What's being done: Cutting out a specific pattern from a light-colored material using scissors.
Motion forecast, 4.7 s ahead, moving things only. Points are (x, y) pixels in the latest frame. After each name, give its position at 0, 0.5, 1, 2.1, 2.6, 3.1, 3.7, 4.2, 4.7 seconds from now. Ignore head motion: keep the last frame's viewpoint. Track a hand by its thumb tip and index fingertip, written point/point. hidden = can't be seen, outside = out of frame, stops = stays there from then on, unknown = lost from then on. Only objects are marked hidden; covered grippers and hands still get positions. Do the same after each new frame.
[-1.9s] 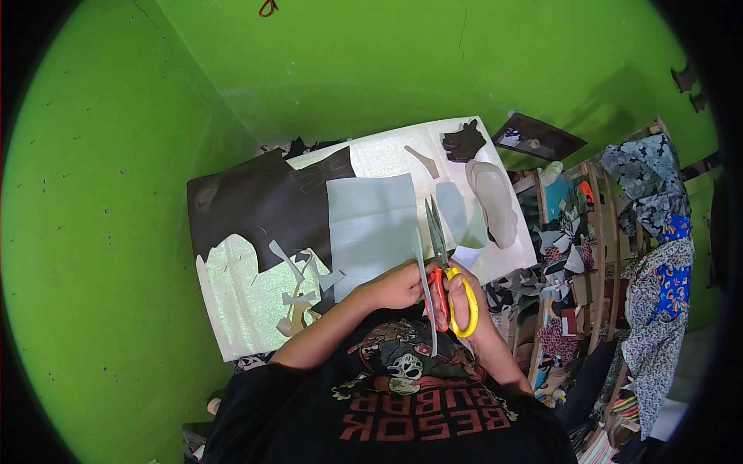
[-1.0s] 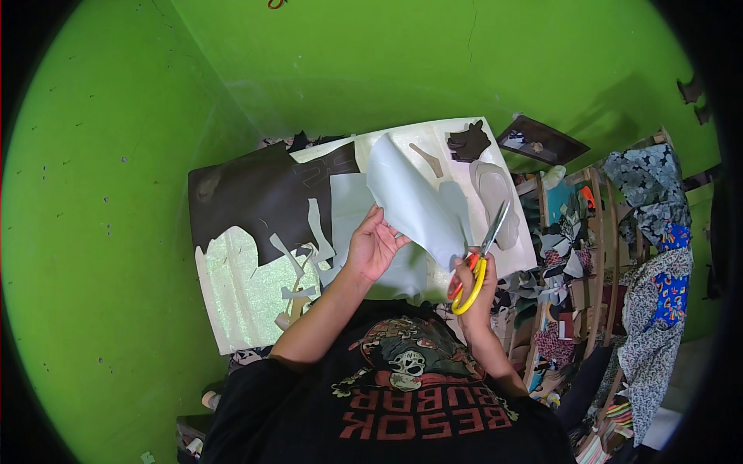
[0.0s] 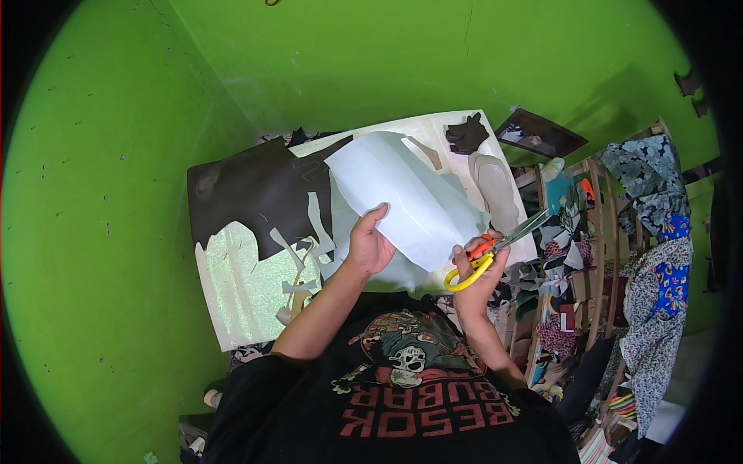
scissors with yellow and orange handles: (493, 248) (502, 245) (470, 273) (476, 229) (476, 227) (469, 229) (462, 225) (460, 225) (455, 228)
pale blue sheet with traced sole pattern: (404, 200) (396, 193) (388, 175) (427, 171) (387, 194) (408, 194) (396, 177) (395, 170) (401, 164)
left hand: (383, 205)/(400, 195) (403, 221)/(404, 196) (406, 199)/(401, 180) (446, 201)/(427, 178) (450, 195)/(433, 187) (449, 207)/(439, 202) (441, 205)/(447, 221) (441, 203)/(450, 233) (441, 196)/(446, 222)
right hand: (457, 250)/(487, 233) (467, 243)/(495, 228) (457, 293)/(460, 270) (473, 247)/(460, 227) (478, 242)/(457, 223) (465, 243)/(453, 221) (457, 239)/(446, 215) (453, 240)/(446, 218) (444, 244)/(438, 229)

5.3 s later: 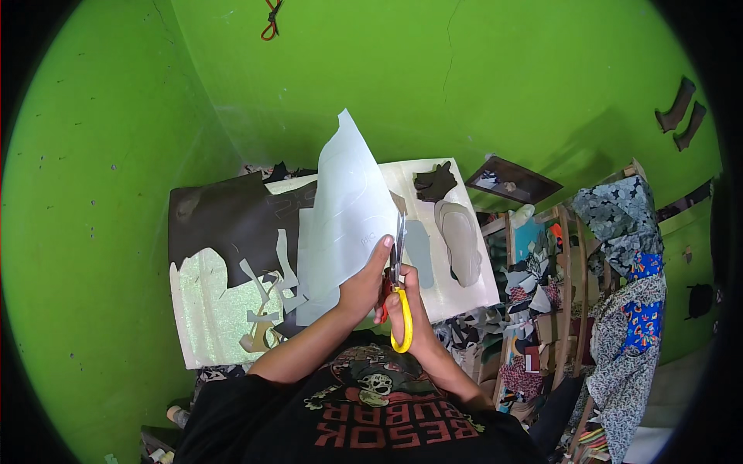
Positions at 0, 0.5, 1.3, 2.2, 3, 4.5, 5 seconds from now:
scissors with yellow and orange handles: (396, 278) (399, 275) (398, 272) (400, 273) (402, 272) (409, 273) (411, 274)
pale blue sheet with traced sole pattern: (352, 209) (361, 210) (355, 212) (361, 203) (367, 201) (385, 208) (388, 207)
left hand: (386, 238)/(386, 246) (390, 240)/(400, 257) (394, 250)/(391, 255) (389, 231)/(383, 230) (393, 233)/(387, 228) (399, 242)/(389, 223) unknown
right hand: (387, 293)/(391, 271) (388, 295)/(396, 267) (381, 287)/(396, 270) (383, 291)/(397, 271) (383, 296)/(400, 276) (402, 300)/(405, 275) (426, 311)/(405, 278)

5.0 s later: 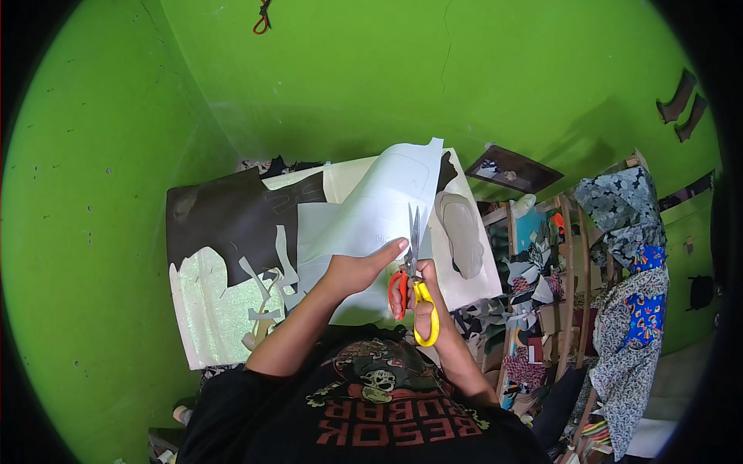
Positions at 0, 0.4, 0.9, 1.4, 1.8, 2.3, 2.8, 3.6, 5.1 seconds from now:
right hand: (429, 310)/(407, 274) (419, 301)/(408, 275) (404, 300)/(412, 275) (403, 303)/(411, 276) (392, 308)/(411, 280) (425, 312)/(409, 279) (417, 313)/(409, 278) (403, 297)/(411, 279) (396, 302)/(406, 279)

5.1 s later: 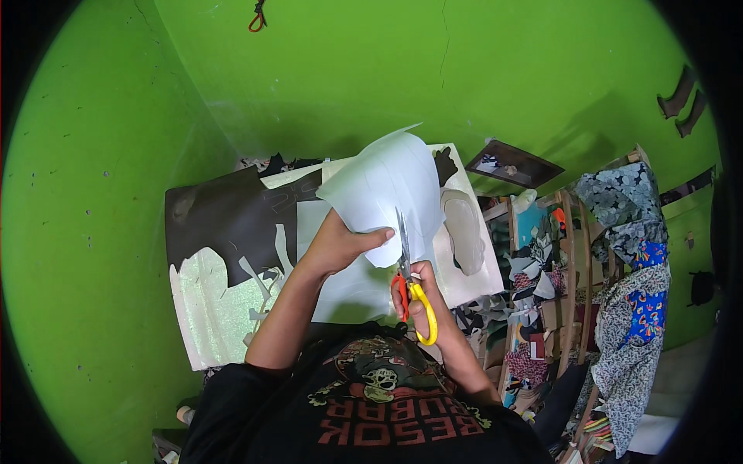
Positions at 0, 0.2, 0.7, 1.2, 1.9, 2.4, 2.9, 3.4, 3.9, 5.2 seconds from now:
right hand: (397, 302)/(407, 277) (401, 303)/(406, 277) (402, 305)/(404, 280) (410, 305)/(404, 283) (404, 306)/(403, 280) (404, 305)/(405, 280) (405, 310)/(405, 283) (415, 308)/(404, 256) (420, 307)/(404, 275) (422, 306)/(407, 290)

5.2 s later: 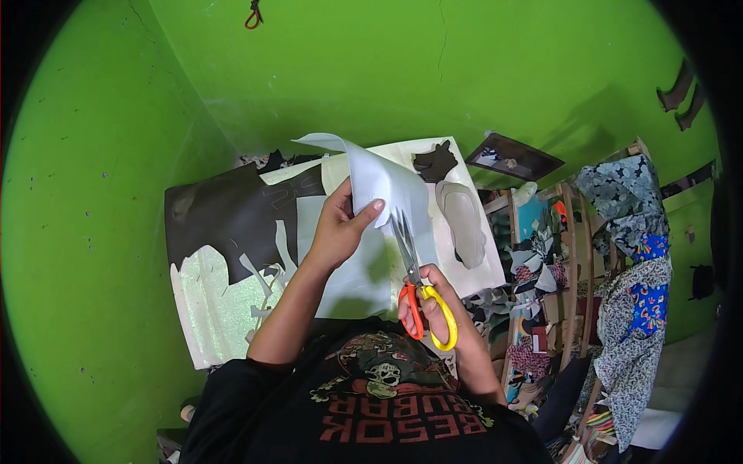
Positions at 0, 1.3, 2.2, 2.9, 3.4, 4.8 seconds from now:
pale blue sheet with traced sole pattern: (381, 183) (381, 190) (388, 196) (386, 195) (386, 197) (401, 206)
left hand: (381, 202)/(377, 180) (383, 200)/(371, 171) (392, 205)/(377, 177) (383, 199)/(365, 172) (385, 198)/(367, 173) (404, 217)/(393, 189)
right hand: (425, 300)/(409, 284) (445, 296)/(410, 285) (432, 290)/(407, 279) (457, 283)/(408, 287) (449, 290)/(407, 291) (406, 279)/(413, 263)

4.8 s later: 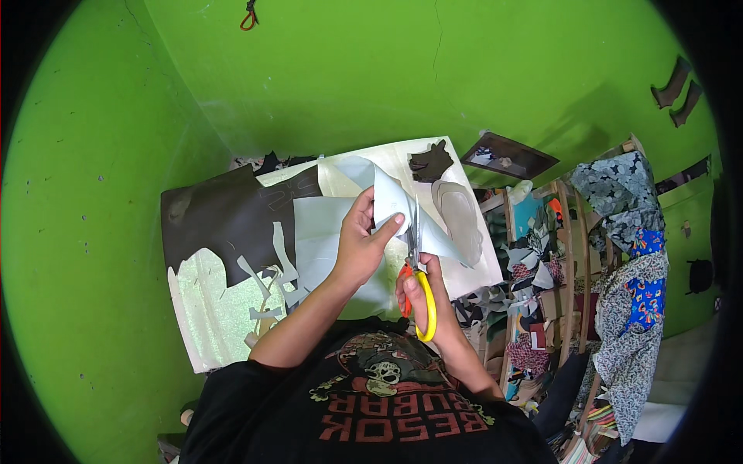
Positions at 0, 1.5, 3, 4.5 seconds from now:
pale blue sheet with traced sole pattern: (399, 205) (407, 209) (388, 189) (381, 196)
left hand: (402, 216)/(391, 188) (408, 228)/(403, 201) (396, 218)/(399, 206) (379, 205)/(377, 186)
right hand: (406, 278)/(412, 262) (410, 282)/(416, 266) (422, 301)/(400, 275) (419, 299)/(415, 291)

